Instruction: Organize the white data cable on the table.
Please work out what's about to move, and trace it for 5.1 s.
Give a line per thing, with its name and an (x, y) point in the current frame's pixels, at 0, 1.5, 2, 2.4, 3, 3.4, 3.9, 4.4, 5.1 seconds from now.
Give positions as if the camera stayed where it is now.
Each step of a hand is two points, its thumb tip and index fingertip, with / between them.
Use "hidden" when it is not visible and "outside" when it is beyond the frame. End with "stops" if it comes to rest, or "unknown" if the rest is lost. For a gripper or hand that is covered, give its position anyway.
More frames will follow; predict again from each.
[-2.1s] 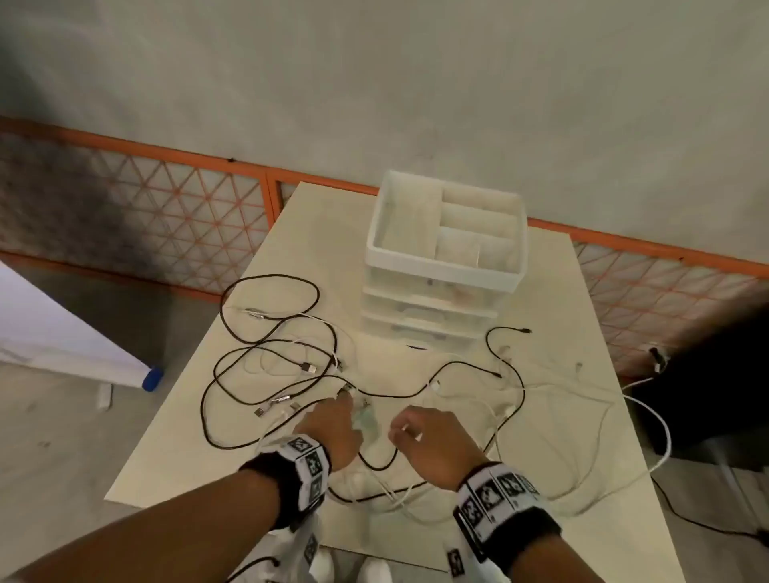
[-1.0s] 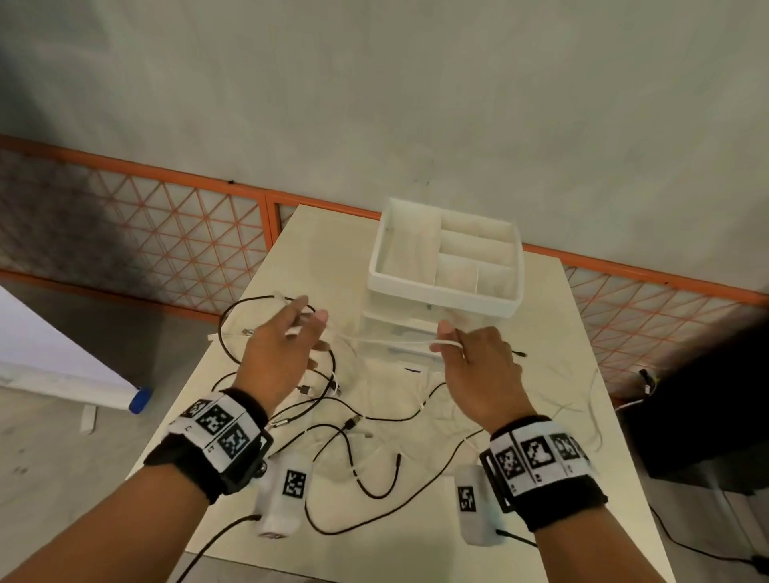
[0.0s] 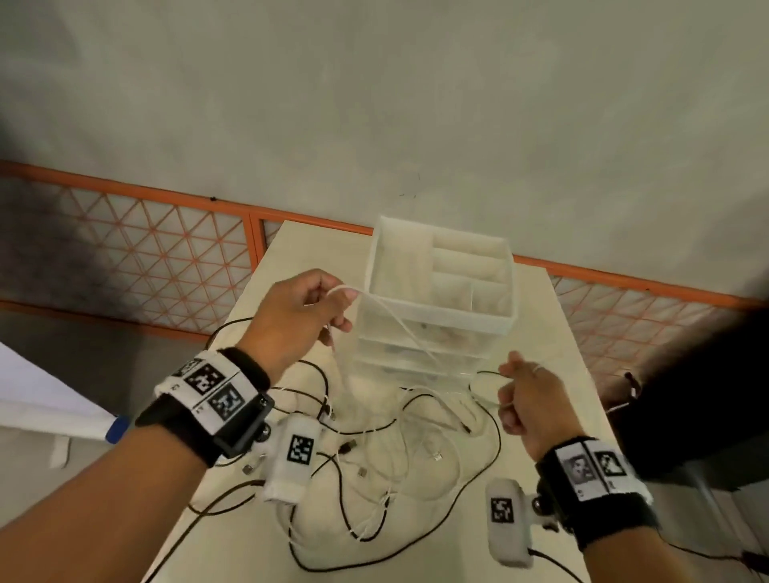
white data cables: (415, 340) (455, 393) (421, 429) (449, 392) (455, 344) (450, 341) (449, 371) (453, 338) (440, 376)
left hand: (348, 289)/(346, 304) (456, 385)/(455, 396) (365, 374)/(369, 392) (360, 338)/(355, 368) (414, 347)/(419, 371) (374, 339)/(365, 358) (440, 351)/(445, 370) (388, 350)/(402, 367) (397, 359)/(412, 377)
right hand: (514, 358)/(498, 370) (453, 400)/(453, 404) (447, 435)/(472, 388) (544, 280)/(536, 278) (514, 301)/(510, 307) (571, 347)/(565, 351) (455, 369)/(457, 362) (539, 326)/(548, 332) (485, 389)/(503, 400)

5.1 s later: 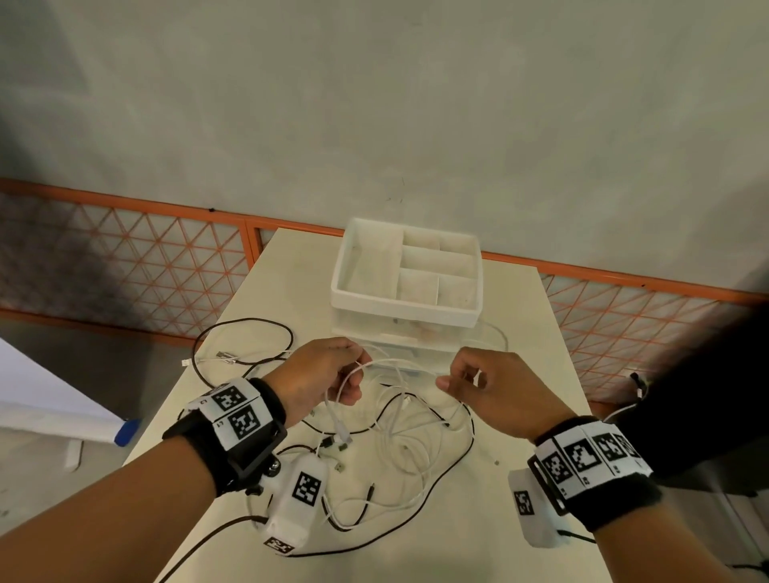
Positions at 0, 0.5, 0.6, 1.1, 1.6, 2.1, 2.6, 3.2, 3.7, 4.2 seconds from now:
white data cables: (396, 364) (418, 363) (424, 371) (410, 405) (421, 400) (397, 424) (418, 324) (419, 348) (408, 374) (392, 424)
left hand: (356, 349)/(369, 365) (390, 335)/(388, 360) (377, 375)/(373, 407) (345, 396)/(359, 402) (363, 390)/(368, 403) (329, 405)/(345, 417) (345, 302)/(364, 308) (318, 334)/(334, 340) (384, 357)/(387, 374) (329, 403)/(343, 419)
right hand: (440, 377)/(457, 386) (440, 373)/(463, 401) (471, 353)/(495, 376) (494, 408)/(495, 378) (481, 399)/(490, 408) (478, 417)/(490, 369) (474, 363)/(477, 375) (516, 316)/(554, 292) (405, 418)/(400, 398) (432, 437)/(425, 425)

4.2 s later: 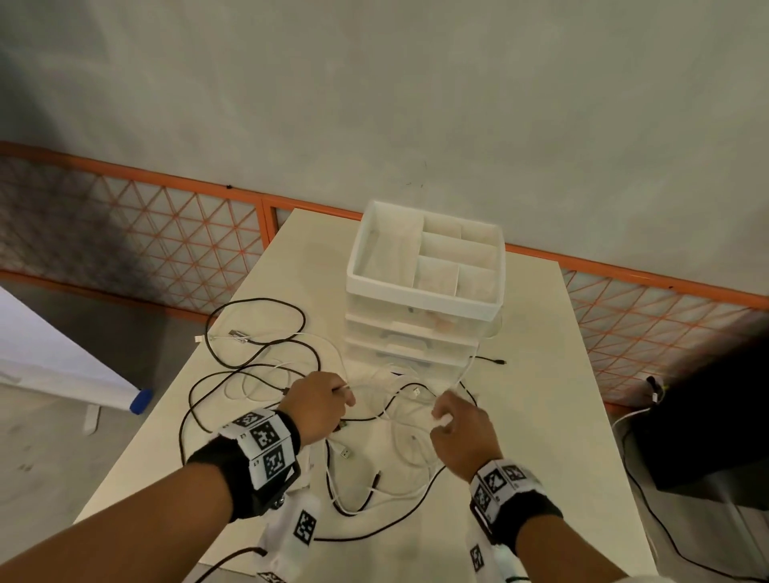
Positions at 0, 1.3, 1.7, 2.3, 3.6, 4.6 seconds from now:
white data cables: (402, 415) (431, 311) (431, 322) (451, 377) (435, 373) (449, 339)
left hand: (340, 389)/(353, 407) (394, 307)/(395, 323) (393, 294)/(392, 318) (373, 381)/(376, 408) (405, 378)/(420, 388) (386, 283)/(383, 323)
right hand: (442, 430)/(436, 418) (465, 322)/(470, 333) (499, 360)/(504, 336) (528, 344)/(536, 350) (453, 381)/(443, 374) (522, 382)/(515, 383)

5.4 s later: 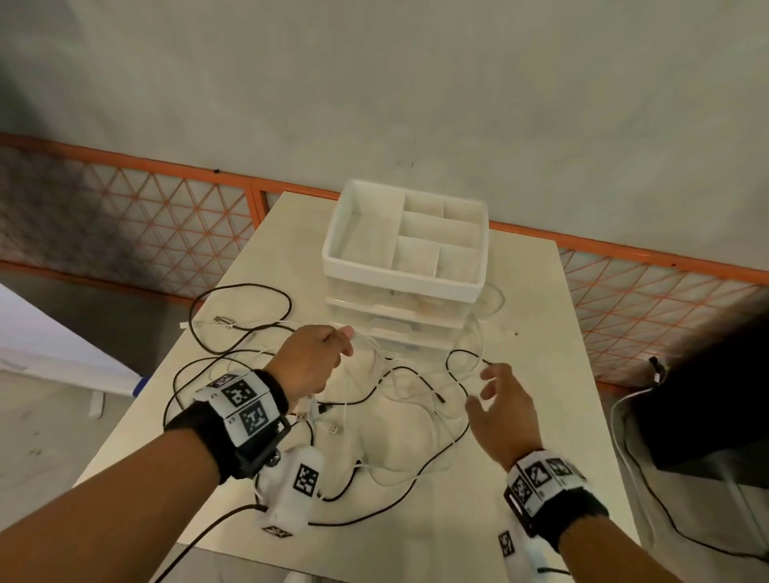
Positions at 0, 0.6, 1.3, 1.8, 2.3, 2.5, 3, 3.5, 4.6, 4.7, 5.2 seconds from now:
white data cables: (402, 375) (353, 381) (380, 285) (407, 208) (425, 263) (424, 265) (412, 331) (386, 319) (416, 367) (402, 376) (397, 422)
thin black data cable: (415, 481) (415, 481) (415, 481) (415, 481) (415, 481) (415, 481) (415, 481) (415, 481) (415, 481) (415, 481) (386, 522)
left hand: (348, 326)/(348, 356) (306, 348)/(309, 362) (290, 247)/(288, 259) (307, 255)/(314, 273) (343, 286)/(349, 305) (354, 295)/(361, 313) (391, 319)/(397, 335) (360, 318)/(370, 338) (337, 371)/(342, 386) (337, 370)/(347, 384) (337, 430)/(323, 445)
right hand: (470, 402)/(476, 379) (378, 429)/(382, 431) (497, 360)/(494, 366) (581, 237)/(565, 252) (539, 291)/(562, 271) (533, 287)/(577, 254) (411, 340)/(411, 323) (406, 317)/(410, 323) (476, 372)/(481, 339) (457, 388)/(456, 364) (394, 532)/(390, 521)

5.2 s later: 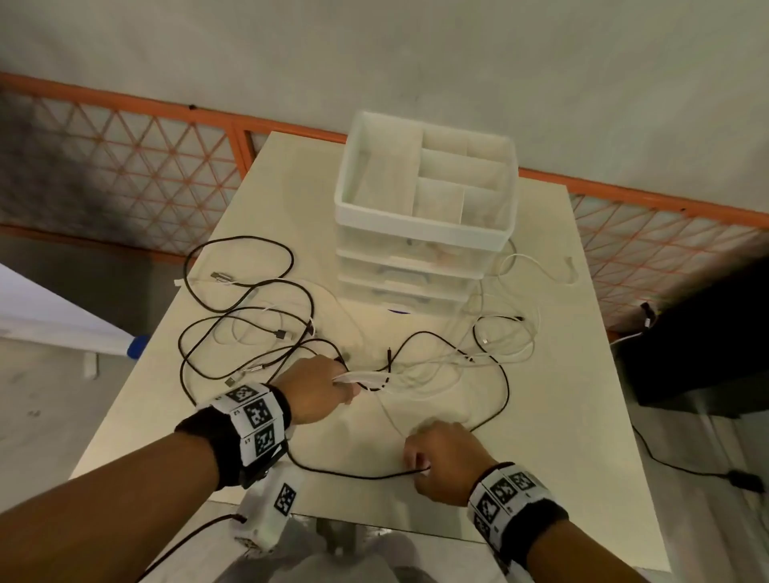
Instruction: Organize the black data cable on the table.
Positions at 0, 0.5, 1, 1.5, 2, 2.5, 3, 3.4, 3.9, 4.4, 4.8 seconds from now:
white data cables: (421, 376) (419, 374) (399, 308) (399, 272) (402, 295) (429, 284) (428, 295) (455, 257) (457, 287) (413, 324) (366, 350)
thin black data cable: (415, 472) (404, 448) (431, 266) (463, 239) (450, 285) (451, 216) (456, 232) (480, 209) (472, 333) (441, 326) (421, 357)
thin black data cable: (394, 357) (394, 357) (394, 357) (394, 357) (394, 357) (394, 357) (394, 357) (394, 357) (394, 357) (394, 357) (345, 414)
left hand: (359, 386)/(346, 402) (346, 382)/(354, 401) (341, 292)/(342, 318) (341, 241)/(332, 271) (341, 261)/(342, 289) (383, 247)/(388, 273) (385, 267)/(392, 287) (381, 170)/(399, 213) (348, 300)/(344, 323) (378, 318)/(377, 336) (309, 348)/(305, 348)
right hand: (418, 479)/(412, 468) (401, 452)/(404, 446) (507, 254)/(500, 235) (580, 232)/(555, 253) (534, 295)/(537, 259) (478, 236)/(473, 245) (439, 282)/(446, 238) (515, 295)/(518, 313) (530, 293)/(538, 258) (445, 327)/(442, 327) (361, 398)/(359, 387)

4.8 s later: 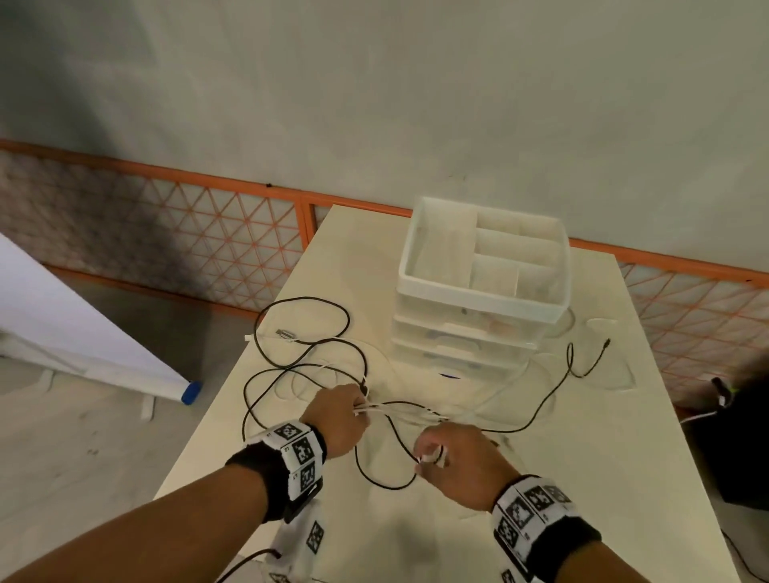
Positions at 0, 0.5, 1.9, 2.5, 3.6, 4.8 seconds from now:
white data cables: (421, 415) (418, 437) (446, 369) (458, 350) (471, 371) (455, 355)
thin black data cable: (487, 429) (471, 432) (494, 411) (507, 408) (504, 425) (483, 412)
thick black data cable: (309, 344) (309, 344) (477, 295) (482, 333) (505, 299) (459, 391)
thin black data cable: (396, 481) (420, 469) (447, 416) (467, 448) (469, 450) (475, 462)
left hand: (366, 410)/(361, 409) (348, 447)/(349, 441) (398, 347)/(400, 362) (451, 319)/(463, 329) (430, 326)/(423, 349) (420, 323)/(418, 338)
right hand: (416, 466)/(414, 454) (451, 477)/(457, 482) (584, 241)/(550, 256) (533, 293)/(493, 312) (563, 281)/(549, 273) (483, 380)/(483, 345)

